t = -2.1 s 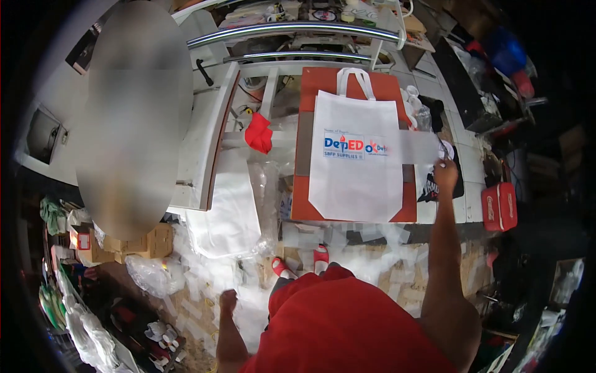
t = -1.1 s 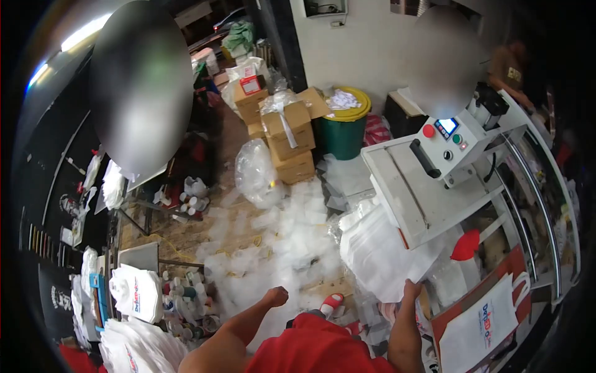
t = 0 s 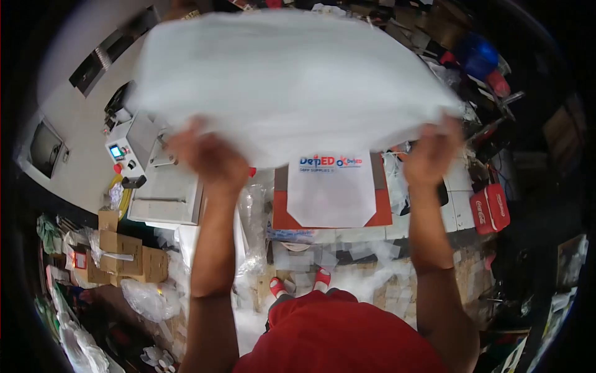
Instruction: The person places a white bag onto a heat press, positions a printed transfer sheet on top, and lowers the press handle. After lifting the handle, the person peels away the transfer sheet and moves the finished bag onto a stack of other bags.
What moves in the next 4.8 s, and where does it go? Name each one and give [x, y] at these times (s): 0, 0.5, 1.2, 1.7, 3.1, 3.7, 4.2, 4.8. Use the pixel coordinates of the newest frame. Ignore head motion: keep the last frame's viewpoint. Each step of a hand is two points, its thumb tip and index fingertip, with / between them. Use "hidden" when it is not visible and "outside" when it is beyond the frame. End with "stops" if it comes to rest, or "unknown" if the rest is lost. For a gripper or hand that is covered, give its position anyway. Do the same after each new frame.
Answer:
white tote bag: [293, 84] [332, 169] stops
clear transfer sheet: hidden hidden hidden hidden [276, 247] [331, 161] stops
left hand: [216, 141]/[198, 127] [295, 185]/[291, 171] [290, 194]/[288, 189] [289, 192]/[288, 191] [247, 285]/[248, 282] [279, 186]/[278, 180] [305, 182]/[302, 166] [305, 182]/[301, 167]
right hand: [415, 125]/[425, 104] [372, 187]/[372, 178] [373, 193]/[376, 190] [373, 193]/[377, 190] [293, 250]/[290, 248] [361, 156]/[365, 153] [355, 180]/[361, 169] [355, 180]/[360, 170]

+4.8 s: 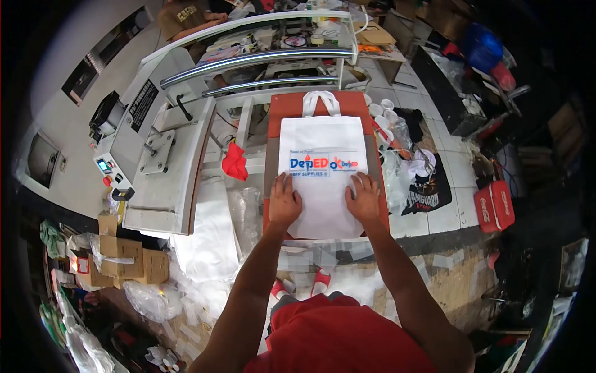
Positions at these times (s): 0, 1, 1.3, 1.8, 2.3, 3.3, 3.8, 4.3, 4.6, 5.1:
heat press head with control panel: [160, 155] [160, 155] [155, 161] [162, 155] [219, 148] [277, 130] [269, 135] stops
white tote bag: [207, 241] [207, 241] [207, 241] [207, 241] [207, 241] [207, 241] [207, 241] [207, 241] [209, 258] [126, 250]
clear transfer sheet: [323, 164] [311, 164] [310, 168] [310, 168] [310, 168] hidden hidden hidden hidden hidden
clear transfer sheet: hidden hidden hidden hidden [153, 182] [153, 182] [152, 181] [134, 242] hidden hidden
left hand: [295, 190]/[290, 174] [241, 267]/[233, 257] [240, 340]/[241, 341] [215, 335]/[218, 336] [200, 302]/[200, 302] [155, 218]/[154, 213] [154, 180]/[155, 178] [146, 264]/[146, 269] [164, 281]/[161, 286] [143, 258]/[159, 252]
right hand: [349, 188]/[354, 176] [333, 176]/[334, 168] [161, 204]/[152, 199] [124, 202]/[124, 197] [167, 203]/[175, 196] [281, 189]/[287, 188] [229, 213]/[234, 205] [231, 232]/[243, 232] [233, 234]/[244, 232] [141, 217]/[143, 203]

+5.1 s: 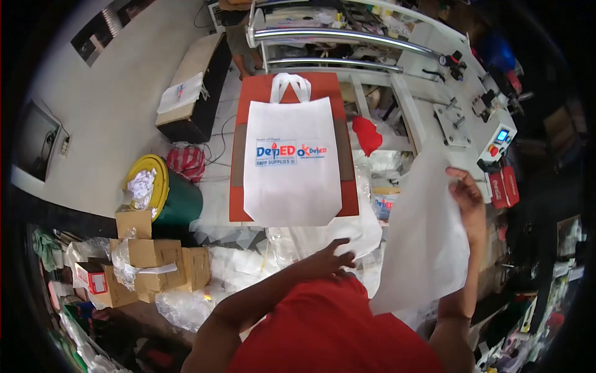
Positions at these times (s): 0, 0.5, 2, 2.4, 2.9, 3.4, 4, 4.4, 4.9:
white tote bag: [424, 238] [369, 93] [292, 162] stops
clear transfer sheet: hidden hidden hidden [396, 201] [390, 207] [388, 210] [392, 200] [329, 238] [292, 151]
left hand: [349, 255]/[346, 242] [266, 124]/[242, 95] [245, 182]/[240, 169] [226, 260]/[222, 257] [284, 318]/[279, 318] [285, 307]/[281, 307] [244, 301]/[242, 302] [204, 235]/[204, 234] [236, 177]/[234, 168]
right hand: [449, 186]/[448, 170] [478, 63]/[479, 27] [336, 165]/[337, 155] [403, 216]/[404, 212] [404, 201]/[416, 199] [411, 204]/[415, 203] [407, 204]/[405, 203] [356, 200]/[349, 196] [325, 139]/[331, 131]

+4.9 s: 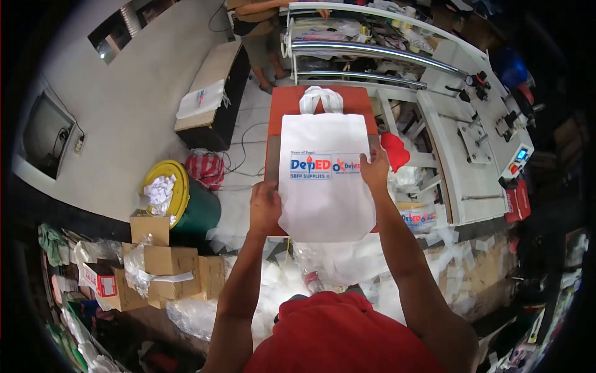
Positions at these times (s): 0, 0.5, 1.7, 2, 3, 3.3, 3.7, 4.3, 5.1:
heat press head with control panel: [477, 147] [477, 147] [477, 147] [477, 147] [483, 142] [480, 143] [453, 143] [342, 137] [315, 138]
left hand: [274, 191]/[271, 181] [295, 192]/[294, 176] [294, 192]/[293, 175] [287, 190]/[284, 174] [284, 290]/[285, 292] [295, 294]/[296, 296] [313, 306]/[313, 308] [318, 324]/[317, 324] [356, 312]/[356, 312]
right hand: [363, 156]/[367, 148] [350, 188]/[355, 175] [351, 188]/[357, 175] [357, 185]/[363, 172] [502, 179]/[507, 185] [498, 180]/[503, 188] [471, 184]/[477, 184] [384, 195]/[380, 186] [479, 181]/[480, 179]

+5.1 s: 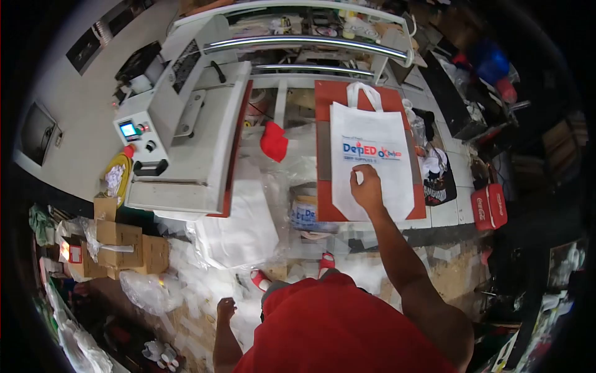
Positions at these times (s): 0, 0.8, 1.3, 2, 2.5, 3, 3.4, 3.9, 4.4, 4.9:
white tote bag: [237, 228] [237, 228] [237, 228] [242, 231] [261, 252] [404, 74] [371, 161] stops
clear transfer sheet: [371, 151] [411, 153] hidden hidden hidden hidden hidden hidden hidden hidden
left hand: [232, 298]/[233, 298] [255, 301]/[256, 303] [243, 286]/[243, 285] [222, 292]/[221, 291] [207, 268]/[194, 253] [350, 122]/[354, 92] [341, 185]/[341, 169] [340, 186]/[338, 171] [284, 292]/[282, 288] [269, 331]/[267, 330]
right hand: [350, 170]/[353, 166] [439, 167]/[441, 167] [343, 235]/[347, 235] [273, 222]/[279, 218] [305, 216]/[303, 194] [468, 129]/[466, 122] [412, 184]/[413, 176] [413, 184]/[415, 174] [346, 229]/[348, 221] [313, 208]/[313, 200]

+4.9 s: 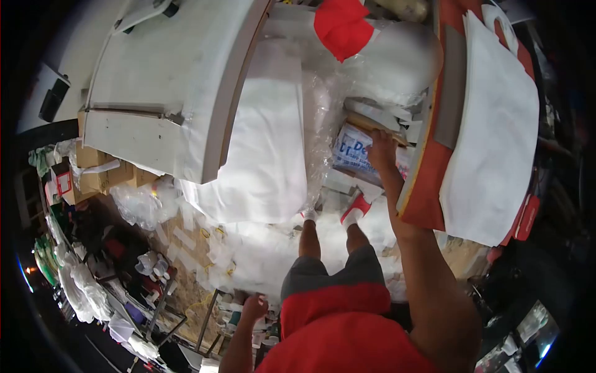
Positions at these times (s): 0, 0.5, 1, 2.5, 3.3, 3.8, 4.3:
clear transfer sheet: [365, 154] [358, 161] [363, 156] [488, 248] [521, 155] [519, 156] [516, 146]
left hand: [267, 296]/[265, 293] [321, 249]/[322, 240] [347, 241]/[345, 222] [482, 213]/[481, 197] [471, 175]/[474, 154] [496, 178]/[513, 154] [492, 178]/[512, 152]
right hand: [369, 145]/[373, 133] [382, 151]/[382, 149] [390, 173]/[391, 171] [509, 250]/[535, 222] [518, 211]/[534, 202] [528, 212]/[540, 199] [525, 199]/[542, 183]

